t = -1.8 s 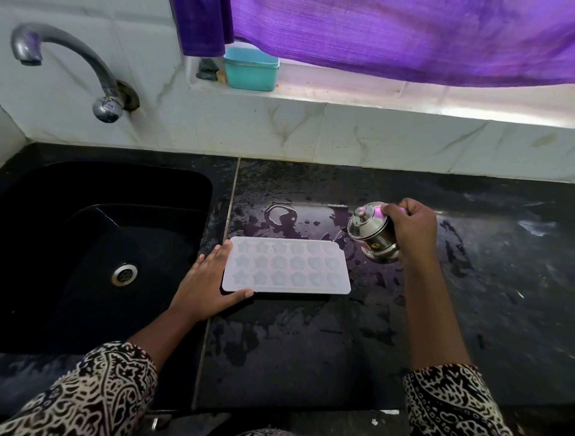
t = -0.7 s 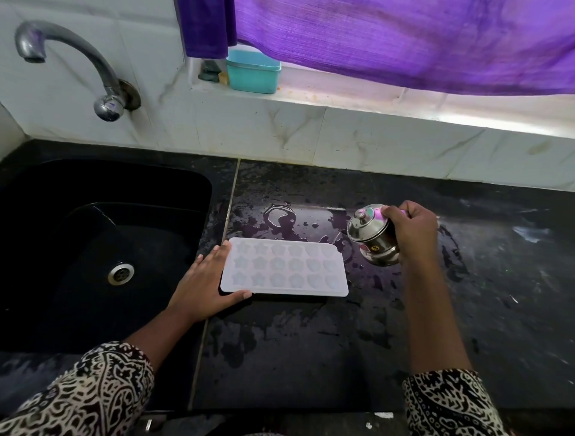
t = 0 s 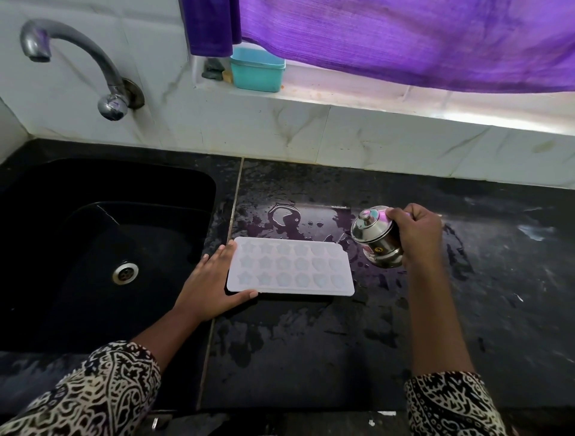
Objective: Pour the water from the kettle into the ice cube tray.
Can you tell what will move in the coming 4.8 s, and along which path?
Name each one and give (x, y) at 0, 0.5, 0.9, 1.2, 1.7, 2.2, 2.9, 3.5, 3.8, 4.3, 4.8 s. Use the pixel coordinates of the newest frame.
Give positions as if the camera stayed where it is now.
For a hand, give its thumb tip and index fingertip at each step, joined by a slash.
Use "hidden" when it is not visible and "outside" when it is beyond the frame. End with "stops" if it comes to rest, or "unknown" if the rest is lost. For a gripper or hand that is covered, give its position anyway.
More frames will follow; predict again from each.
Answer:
small steel kettle with lid: (377, 236) (375, 225) (332, 229) (296, 238) (279, 235) (278, 237) (277, 234) (277, 232) (283, 229) (297, 239) (298, 238)
right hand: (391, 209)/(400, 219) (397, 204)/(409, 212) (349, 208)/(359, 217) (309, 213)/(323, 222) (288, 210)/(301, 217) (286, 210)/(296, 218) (285, 204)/(295, 212) (286, 204)/(296, 212) (300, 205)/(309, 212) (310, 214)/(318, 221) (307, 212)/(320, 222)

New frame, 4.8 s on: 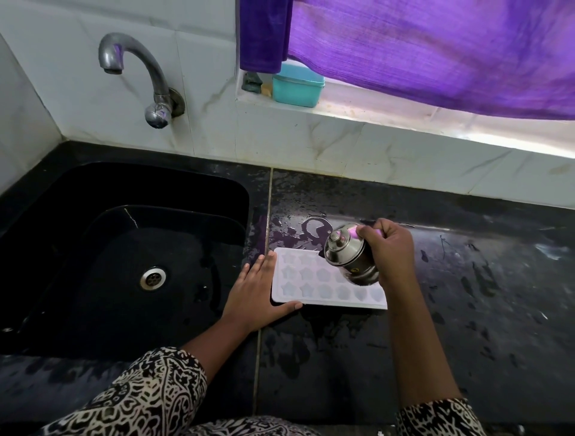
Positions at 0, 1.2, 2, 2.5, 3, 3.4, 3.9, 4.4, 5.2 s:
small steel kettle with lid: (352, 253) (355, 252) (355, 253) (364, 251) (373, 257) (374, 257) (374, 257) (375, 254) (376, 252)
right hand: (360, 229)/(377, 239) (363, 225)/(379, 236) (363, 225)/(376, 237) (380, 229)/(393, 238) (388, 231)/(401, 243) (386, 231)/(402, 244) (385, 230)/(403, 244) (387, 227)/(404, 241) (388, 226)/(405, 240)

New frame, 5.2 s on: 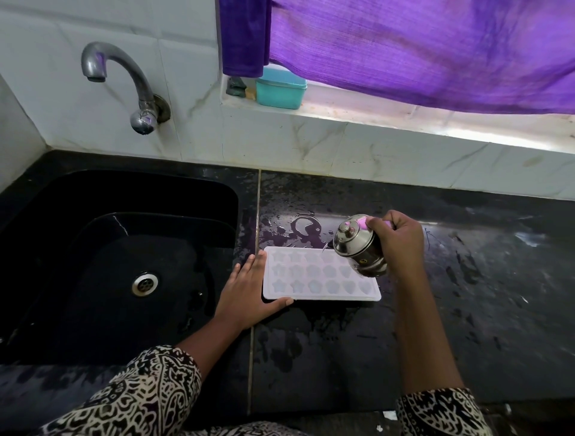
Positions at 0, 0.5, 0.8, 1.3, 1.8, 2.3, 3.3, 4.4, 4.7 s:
small steel kettle with lid: (360, 245) (359, 245) (360, 245) (374, 246) (382, 251) (384, 251) (382, 251) (384, 245) (384, 245)
right hand: (370, 219)/(386, 231) (369, 218)/(385, 230) (371, 218)/(388, 231) (389, 222)/(402, 231) (391, 227)/(408, 237) (388, 226)/(408, 237) (387, 225)/(404, 235) (387, 220)/(407, 229) (387, 219)/(407, 229)

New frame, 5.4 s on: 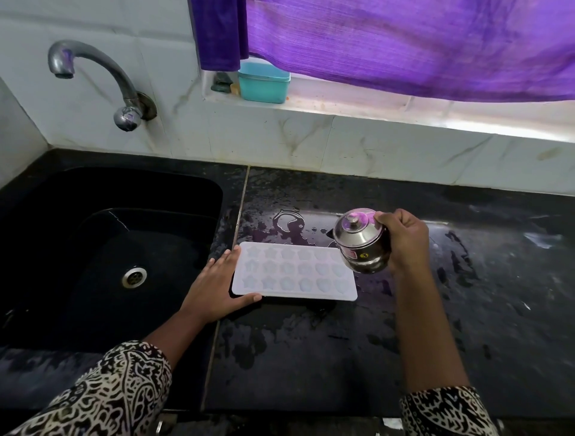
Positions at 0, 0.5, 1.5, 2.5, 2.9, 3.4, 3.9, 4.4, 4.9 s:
small steel kettle with lid: (362, 240) (369, 249) (372, 245) (383, 245) (387, 253) (389, 252) (391, 250) stops
right hand: (376, 216)/(389, 225) (379, 223)/(394, 234) (380, 218)/(397, 230) (400, 224)/(412, 233) (400, 229)/(413, 239) (400, 224)/(415, 237) (404, 223)/(419, 236) stops

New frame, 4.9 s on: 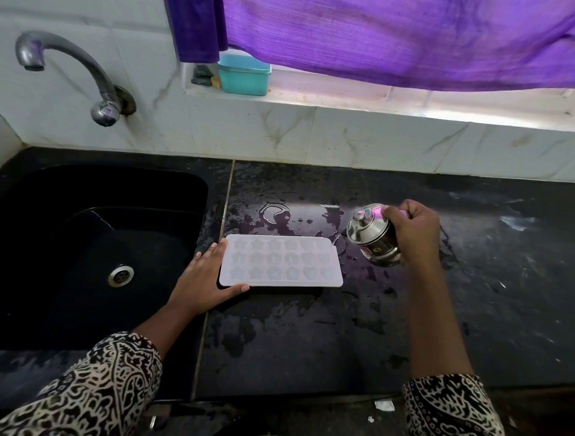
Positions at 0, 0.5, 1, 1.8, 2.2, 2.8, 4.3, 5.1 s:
small steel kettle with lid: (374, 234) (371, 231) (312, 240) (269, 243) (267, 242) (269, 240) (293, 249) (292, 242)
right hand: (385, 207)/(399, 218) (390, 208)/(399, 215) (325, 214)/(338, 223) (275, 217)/(291, 228) (272, 215)/(287, 225) (272, 214)/(284, 225) (303, 223)/(313, 232) (299, 216)/(313, 226)

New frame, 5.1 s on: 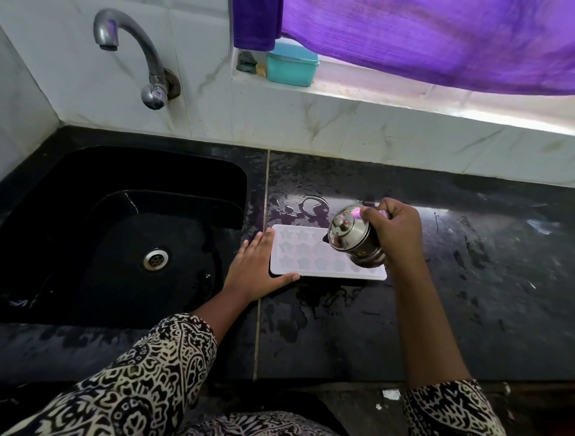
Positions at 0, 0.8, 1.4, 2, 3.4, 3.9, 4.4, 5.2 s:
small steel kettle with lid: (357, 236) (358, 232) (360, 234) (376, 243) (380, 236) (380, 238) (381, 238) (396, 249)
right hand: (363, 210)/(382, 221) (364, 206)/(385, 218) (370, 208)/(392, 220) (390, 215)/(406, 228) (389, 209)/(412, 223) (389, 210)/(406, 222) (392, 209)/(413, 223) (414, 223)/(429, 237)

